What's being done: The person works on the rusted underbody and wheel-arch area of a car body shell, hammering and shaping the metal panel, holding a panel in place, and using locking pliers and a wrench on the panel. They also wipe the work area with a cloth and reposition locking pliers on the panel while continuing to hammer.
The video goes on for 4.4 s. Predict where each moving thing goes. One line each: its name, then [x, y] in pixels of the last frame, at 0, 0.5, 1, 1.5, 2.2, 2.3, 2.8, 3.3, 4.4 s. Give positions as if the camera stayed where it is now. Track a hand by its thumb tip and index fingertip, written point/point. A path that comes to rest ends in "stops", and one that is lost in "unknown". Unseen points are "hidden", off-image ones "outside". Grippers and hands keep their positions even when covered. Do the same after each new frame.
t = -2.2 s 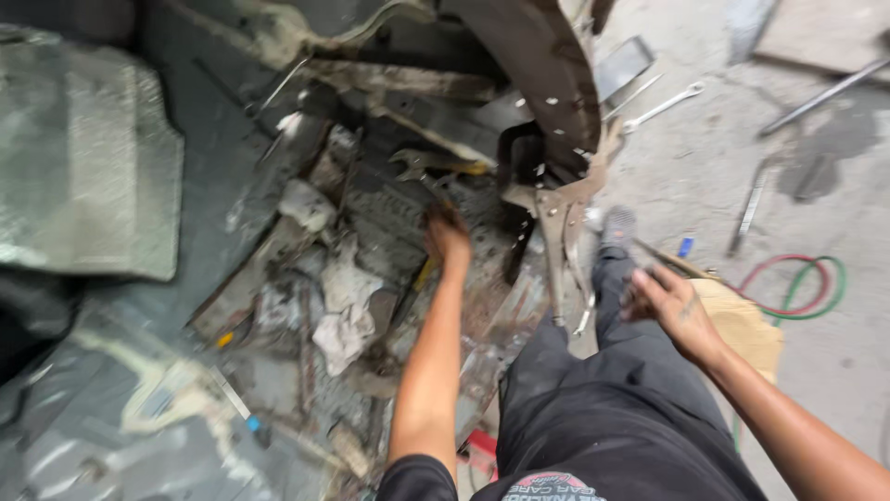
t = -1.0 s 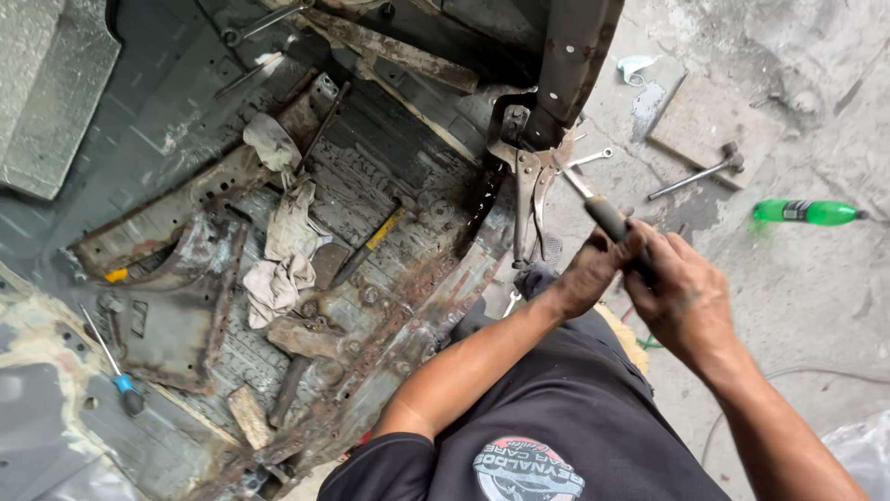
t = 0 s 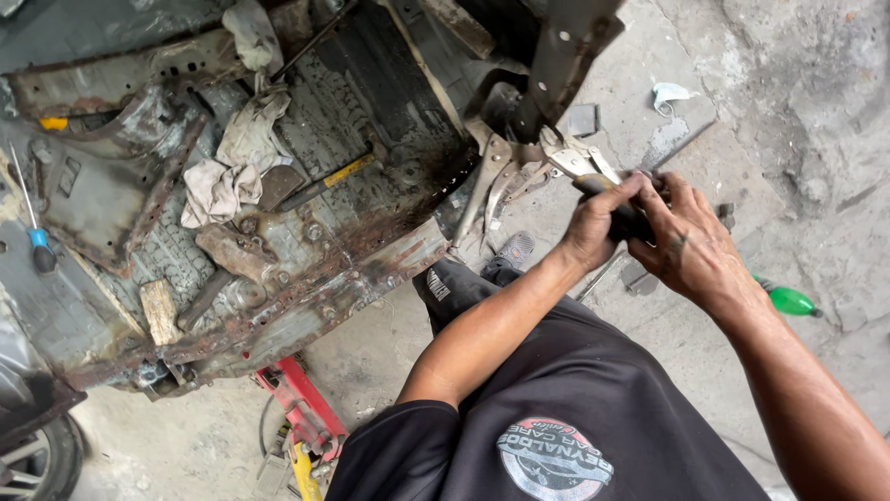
yellow-handled locking pliers: [592, 178] [575, 194] [557, 184] [558, 182] [568, 181] [572, 181] [576, 178] [580, 174] [596, 167]
left hand: [630, 177]/[646, 177] [593, 196]/[610, 190] [569, 195]/[592, 175] [568, 187]/[587, 168] [583, 189]/[604, 167] [584, 188]/[603, 166] [590, 190]/[608, 164] [601, 183]/[624, 158] [617, 175]/[631, 146]
right hand: [633, 244]/[641, 176] [655, 249]/[656, 230] [595, 248]/[586, 266] [602, 238]/[587, 274] [618, 242]/[608, 255] [619, 247]/[618, 248] [627, 238]/[620, 253] [639, 226]/[627, 245] [658, 219]/[641, 243]

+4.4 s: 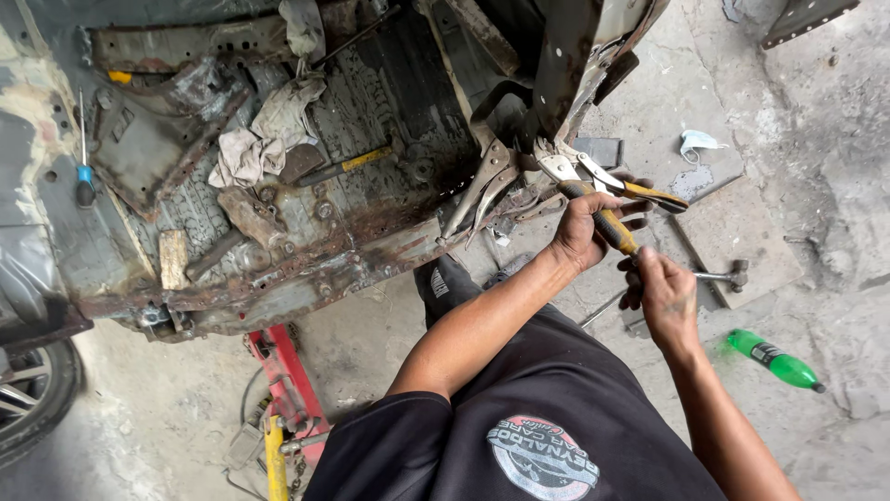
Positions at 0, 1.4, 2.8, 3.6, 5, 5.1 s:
yellow-handled locking pliers: [595, 192] [602, 195] [590, 204] [631, 203] [629, 193] [628, 196]
left hand: [614, 202]/[632, 178] [627, 207]/[642, 184] [614, 221]/[624, 204] [663, 217]/[673, 199] [515, 213]/[510, 164] [514, 215]/[507, 164]
right hand: [645, 250]/[627, 272] [662, 249]/[652, 287] [645, 262]/[622, 290] [681, 270]/[669, 293] [643, 245]/[656, 177] [645, 249]/[658, 179]

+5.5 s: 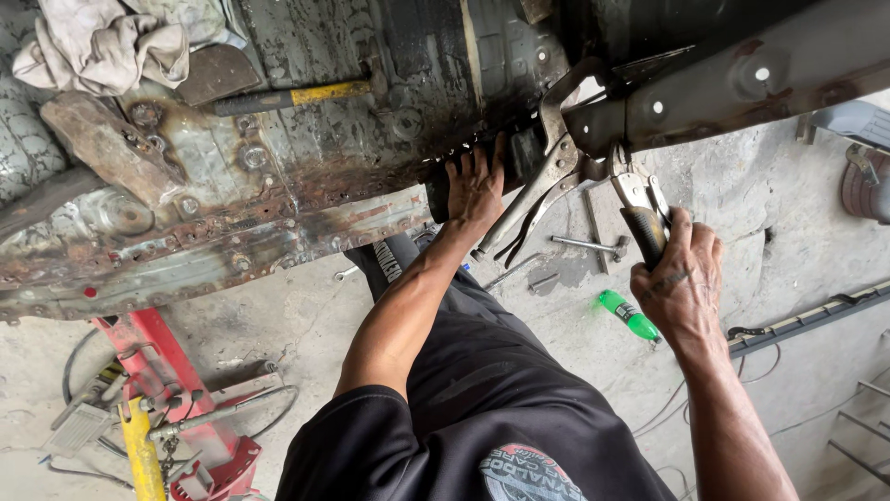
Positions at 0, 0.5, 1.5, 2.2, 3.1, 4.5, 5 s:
yellow-handled locking pliers: [642, 212] [637, 215] [634, 208] [630, 224] [656, 232] [645, 217] [633, 210]
left hand: [490, 189]/[497, 133] [525, 278]/[532, 252] [662, 217]/[660, 235] [613, 216]/[612, 217] [609, 213]/[611, 200] [619, 186]/[625, 198] [594, 182]/[597, 196]
right hand: [647, 271]/[679, 209] [639, 270]/[668, 216] [632, 247]/[661, 217] [620, 267]/[602, 263] [594, 294]/[609, 290] [623, 263]/[672, 209] [618, 262]/[658, 209]

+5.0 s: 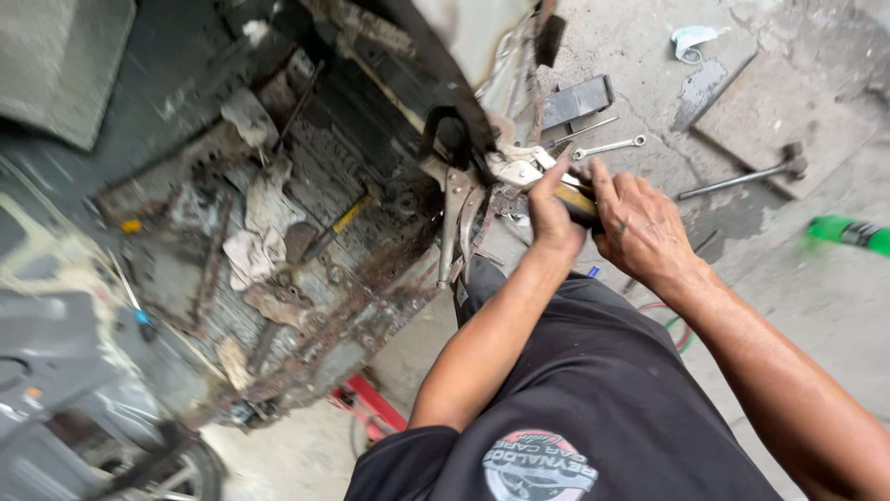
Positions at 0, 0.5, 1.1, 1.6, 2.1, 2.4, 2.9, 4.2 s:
yellow-handled locking pliers: [548, 181] [574, 197] stops
left hand: [560, 159]/[571, 169] [461, 265]/[432, 242] [461, 240]/[447, 222] [462, 249]/[449, 248] [393, 229]/[381, 206] [399, 228]/[388, 207] [400, 233]/[389, 212] [405, 234]/[391, 212]
right hand: [598, 223]/[596, 158] [648, 286]/[656, 274] [639, 291]/[643, 281] [565, 294]/[567, 279] [511, 232]/[534, 230] [511, 236]/[532, 229] [510, 242]/[533, 235] [509, 242]/[536, 238]

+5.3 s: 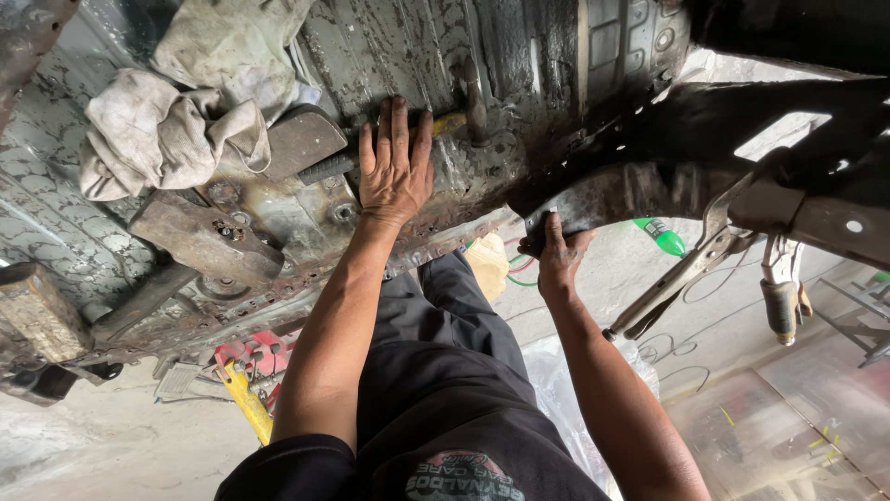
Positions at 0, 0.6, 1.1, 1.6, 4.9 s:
left hand: [425, 150]/[424, 110] [421, 146]/[419, 102] [402, 127]/[403, 88] [506, 157]/[501, 128] [355, 74]/[325, 30]
right hand: [554, 215]/[572, 218] [551, 207]/[570, 207] [506, 254]/[519, 235] [471, 300]/[475, 290] unknown

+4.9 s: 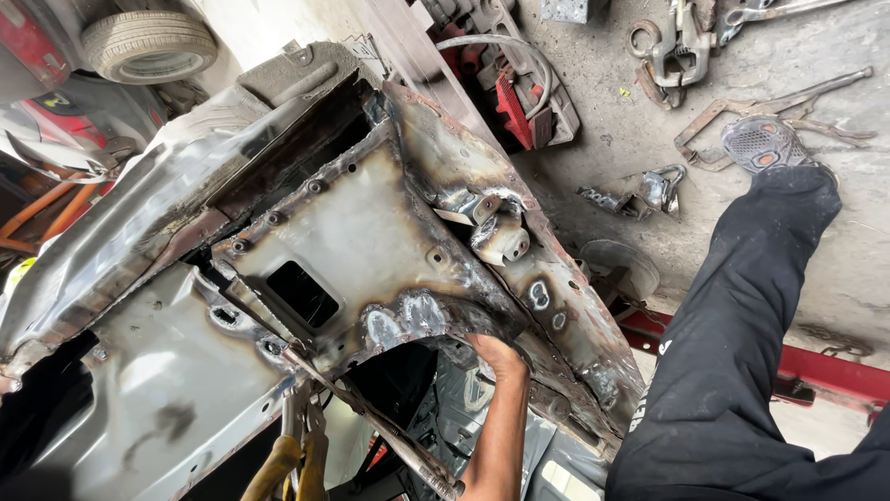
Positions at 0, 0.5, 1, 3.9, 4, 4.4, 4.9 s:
metal-handled sledge hammer: hidden hidden hidden hidden hidden [428, 329] [440, 313]
left hand: [471, 320]/[474, 303] [469, 325]/[467, 310] [481, 319]/[480, 309] [517, 311]/[510, 300] [512, 309]/[506, 297] [501, 304]/[508, 293] [505, 304]/[512, 291]

